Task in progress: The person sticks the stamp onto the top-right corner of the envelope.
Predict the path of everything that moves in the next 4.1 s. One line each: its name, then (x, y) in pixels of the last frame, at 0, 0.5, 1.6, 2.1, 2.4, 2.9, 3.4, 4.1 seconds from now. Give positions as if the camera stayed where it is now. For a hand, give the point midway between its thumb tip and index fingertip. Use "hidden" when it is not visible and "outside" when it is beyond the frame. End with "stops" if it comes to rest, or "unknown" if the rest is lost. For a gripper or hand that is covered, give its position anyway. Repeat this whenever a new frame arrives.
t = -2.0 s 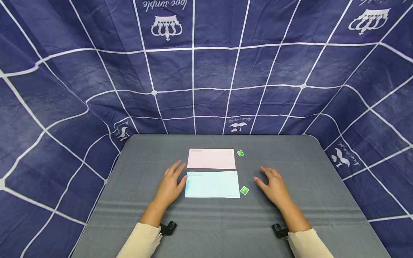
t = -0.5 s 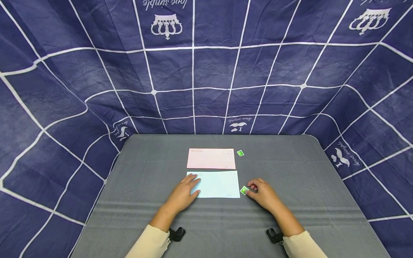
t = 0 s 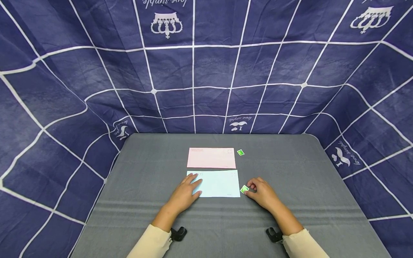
green postage stamp: (245, 189) (245, 190) (246, 185) (242, 181) (241, 179) (237, 177) (233, 176) (231, 174)
right hand: (245, 193) (247, 193) (246, 186) (243, 181) (241, 179) (237, 176) (233, 175) (231, 174)

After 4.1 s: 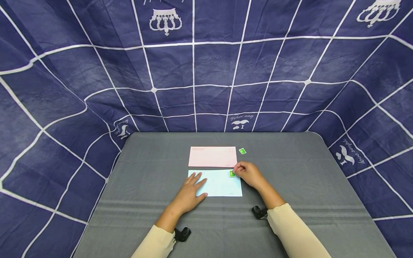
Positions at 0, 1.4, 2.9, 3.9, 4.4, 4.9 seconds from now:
left hand: (204, 189) (204, 188) (204, 188) (204, 186) (200, 176) (197, 171)
right hand: (233, 173) (230, 173) (231, 172) (234, 169) (236, 168) (238, 164)

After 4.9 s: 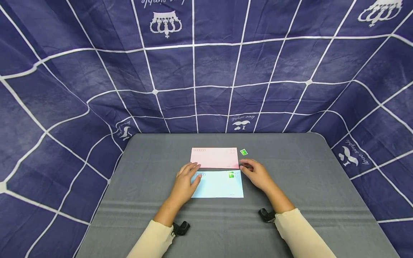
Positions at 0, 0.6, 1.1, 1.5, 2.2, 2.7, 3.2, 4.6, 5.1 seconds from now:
left hand: (198, 172) (198, 166) (200, 164) stops
right hand: (239, 165) (244, 162) (246, 159) (247, 156) (246, 153) stops

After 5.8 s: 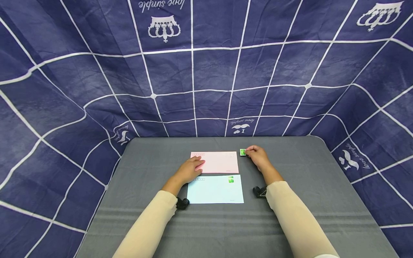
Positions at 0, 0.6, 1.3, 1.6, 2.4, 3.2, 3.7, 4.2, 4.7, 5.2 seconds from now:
green postage stamp: (243, 152) (236, 152) (231, 152) (230, 153) stops
right hand: (245, 152) (237, 153) (233, 153) (232, 155) (230, 155) (229, 156) (230, 156) (230, 156) (233, 152) (234, 152)

